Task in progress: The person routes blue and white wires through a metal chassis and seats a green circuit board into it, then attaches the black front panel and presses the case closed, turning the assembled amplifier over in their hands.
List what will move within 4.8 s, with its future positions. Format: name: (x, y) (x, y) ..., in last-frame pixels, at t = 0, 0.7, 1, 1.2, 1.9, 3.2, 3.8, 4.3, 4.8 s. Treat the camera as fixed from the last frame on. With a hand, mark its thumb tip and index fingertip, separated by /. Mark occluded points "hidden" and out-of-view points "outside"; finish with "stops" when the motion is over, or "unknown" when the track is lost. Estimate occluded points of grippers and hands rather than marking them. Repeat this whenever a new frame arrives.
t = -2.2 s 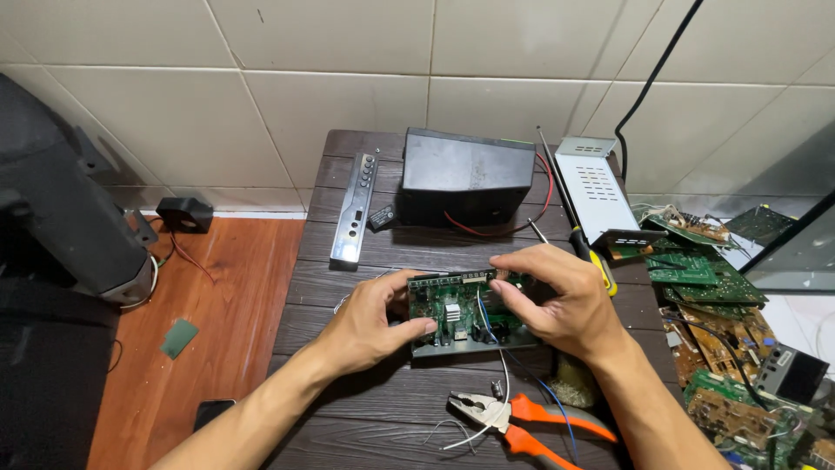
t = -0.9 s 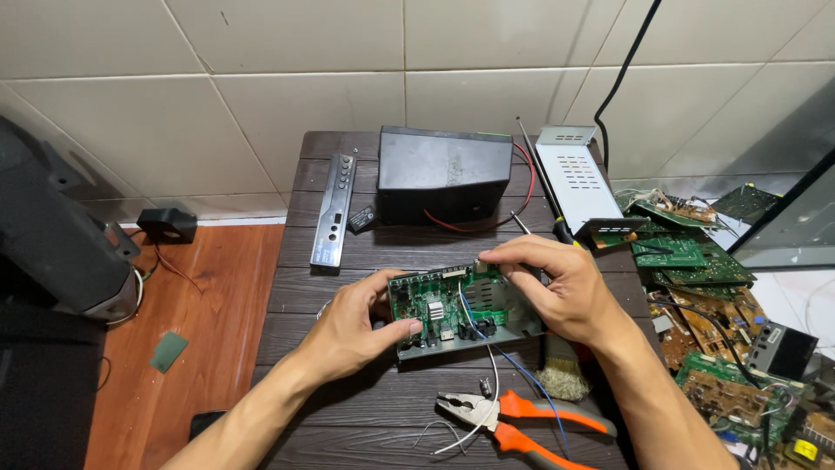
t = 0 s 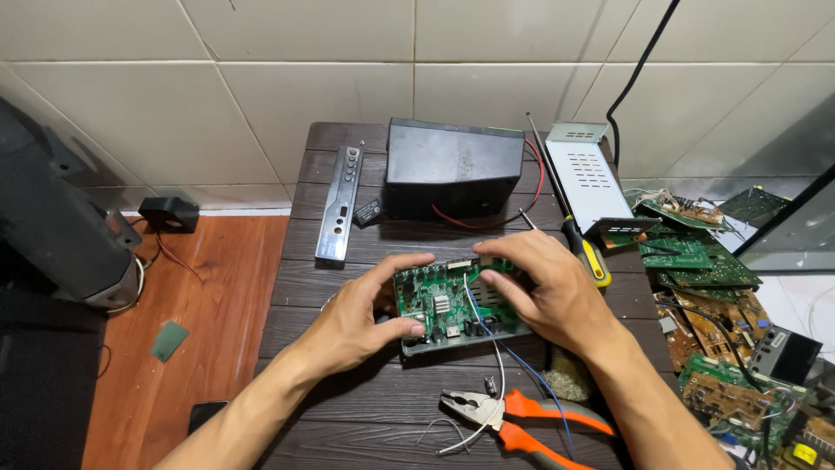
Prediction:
metal chassis with green circuit board: (465, 305) (464, 307) (462, 309) (463, 309) (463, 305) (427, 317) (440, 316) (459, 317) (452, 311)
small silver screw: (363, 142) (363, 142) (363, 142) (363, 142) (363, 142) hidden hidden (491, 226) (445, 297)
left hand: (425, 332)/(427, 261) (426, 337)/(435, 267) (420, 329)/(433, 268) (420, 330)/(432, 265) (415, 329)/(430, 267) (382, 337)/(405, 277) (384, 334)/(411, 274) (402, 339)/(419, 272) (406, 331)/(421, 265)
right hand: (490, 274)/(480, 248) (487, 272)/(475, 253) (485, 271)/(476, 255) (484, 270)/(475, 253) (489, 272)/(475, 249) (354, 142)/(359, 131) (347, 129)/(339, 125) (516, 238)/(490, 229) (453, 307)/(443, 307)

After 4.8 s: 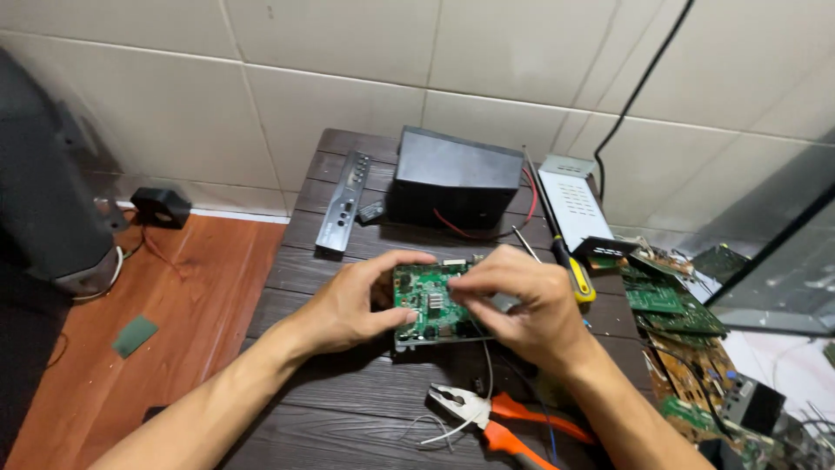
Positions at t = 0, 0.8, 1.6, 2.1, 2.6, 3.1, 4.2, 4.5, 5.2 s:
metal chassis with green circuit board: (454, 305) (445, 309) (435, 306) (438, 306) (439, 306) (438, 307) (448, 306) (456, 303) (455, 307)
small silver screw: (451, 286) (408, 311) (396, 302) hidden hidden hidden hidden hidden hidden
left hand: (408, 320)/(428, 260) (390, 322)/(422, 268) stops
right hand: (461, 292)/(453, 289) (426, 326)/(413, 311) (408, 306)/(405, 303) (400, 306)/(402, 304) (398, 303)/(403, 300) (396, 304)/(400, 300) (468, 276)/(455, 269) (625, 366)/(621, 348) (567, 350)/(578, 367)

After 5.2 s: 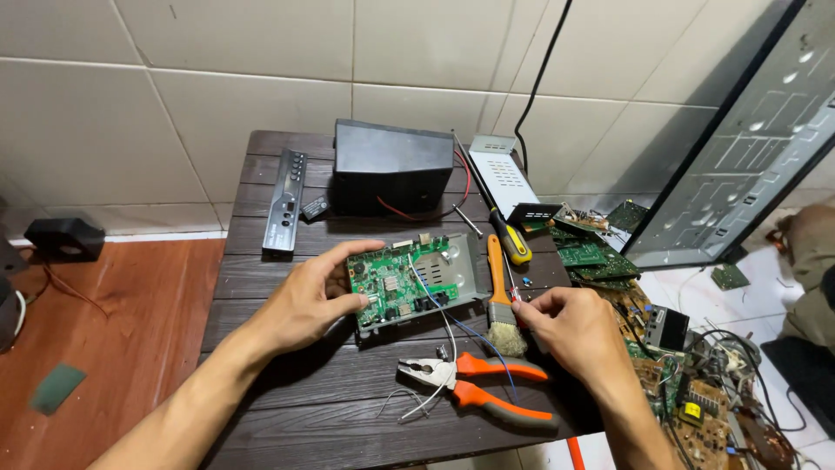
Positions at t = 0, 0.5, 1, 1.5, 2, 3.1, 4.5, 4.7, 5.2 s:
red-handled screwdriver: (514, 294) (553, 293) (416, 329) (401, 328) (389, 324) (407, 316) (395, 342) (394, 340) (394, 326)
right hand: (522, 308)/(533, 322) (579, 317)/(582, 290) (442, 350)/(426, 312) (428, 347)/(410, 313) (413, 332)/(391, 302) (433, 328)/(427, 301) (423, 348)/(402, 324) (424, 346)/(403, 324) (426, 338)/(409, 310)

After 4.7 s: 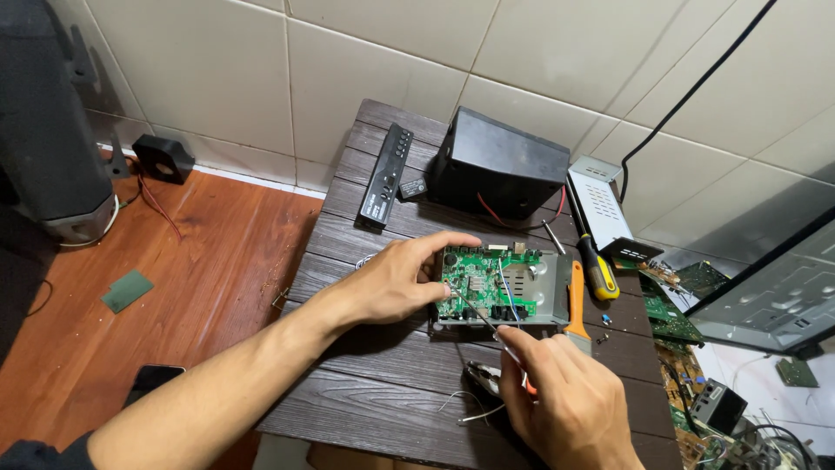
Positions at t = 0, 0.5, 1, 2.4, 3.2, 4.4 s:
red-handled screwdriver: (504, 343) (509, 329) (514, 317) (517, 319) (496, 327) (497, 279)
right hand: (514, 356)/(504, 329) (520, 348)/(514, 317) (522, 339)/(518, 309) (530, 338)/(527, 311) (503, 339)/(504, 318) (495, 287)/(511, 277)

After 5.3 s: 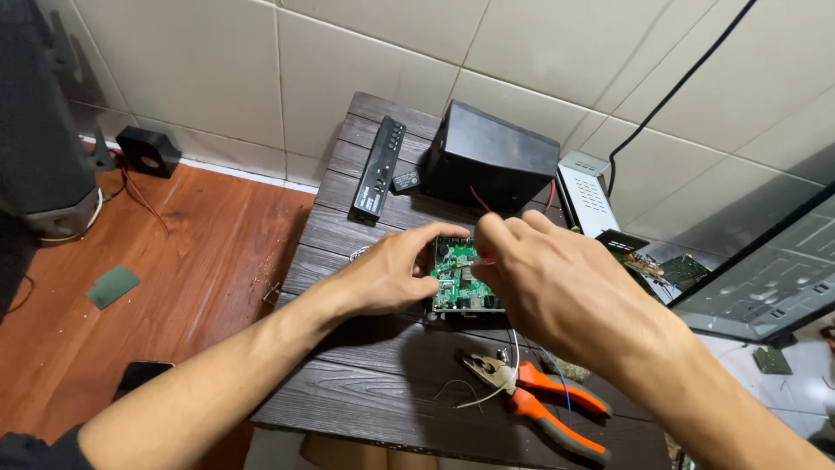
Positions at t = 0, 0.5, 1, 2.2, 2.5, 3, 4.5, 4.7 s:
metal chassis with green circuit board: (485, 278) (476, 280) (481, 279) (481, 291) (482, 285) (501, 281) (517, 232) (525, 226)
red-handled screwdriver: (485, 262) (461, 269) (466, 258) hidden hidden (699, 335) hidden hidden
left hand: (424, 283)/(461, 235) (425, 284)/(463, 237) (428, 284)/(465, 237) (439, 280)/(468, 235) (434, 288)/(468, 234) (443, 278)/(477, 233) (463, 216)/(490, 183) (461, 211)/(490, 173)
right hand: (477, 273)/(499, 260) (458, 276)/(494, 271) (481, 270)/(504, 293) (470, 294)/(468, 302) (474, 292)/(474, 284) (635, 326)/(622, 311) (597, 206)/(581, 189) (569, 218)/(561, 221)

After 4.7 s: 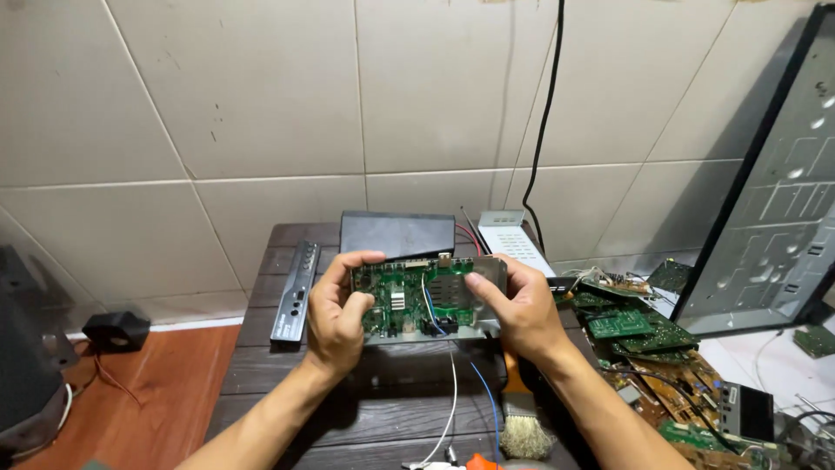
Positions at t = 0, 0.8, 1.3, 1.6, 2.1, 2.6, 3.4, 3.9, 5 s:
metal chassis with green circuit board: (428, 299) (438, 317) (439, 324) (441, 329) (439, 328) (433, 319) (434, 331) (428, 340) (421, 357)
black front panel: (295, 294) (295, 294) (295, 294) (295, 294) (295, 294) (295, 294) (295, 294) (301, 282) (426, 268)
left hand: (365, 304)/(381, 260) (419, 299)/(408, 280) (415, 301)/(409, 282) (414, 308)/(411, 288) (415, 306)/(410, 288) (410, 297)/(404, 282) (415, 313)/(416, 293) (310, 289)/(279, 271) (399, 278)/(420, 240)
right hand: (463, 279)/(460, 283) (467, 310)/(459, 286) (479, 305)/(468, 295) (476, 310)/(466, 298) (472, 303)/(464, 267) (441, 334)/(466, 246) (468, 287)/(465, 267) (458, 318)/(469, 306) (462, 336)/(463, 319)

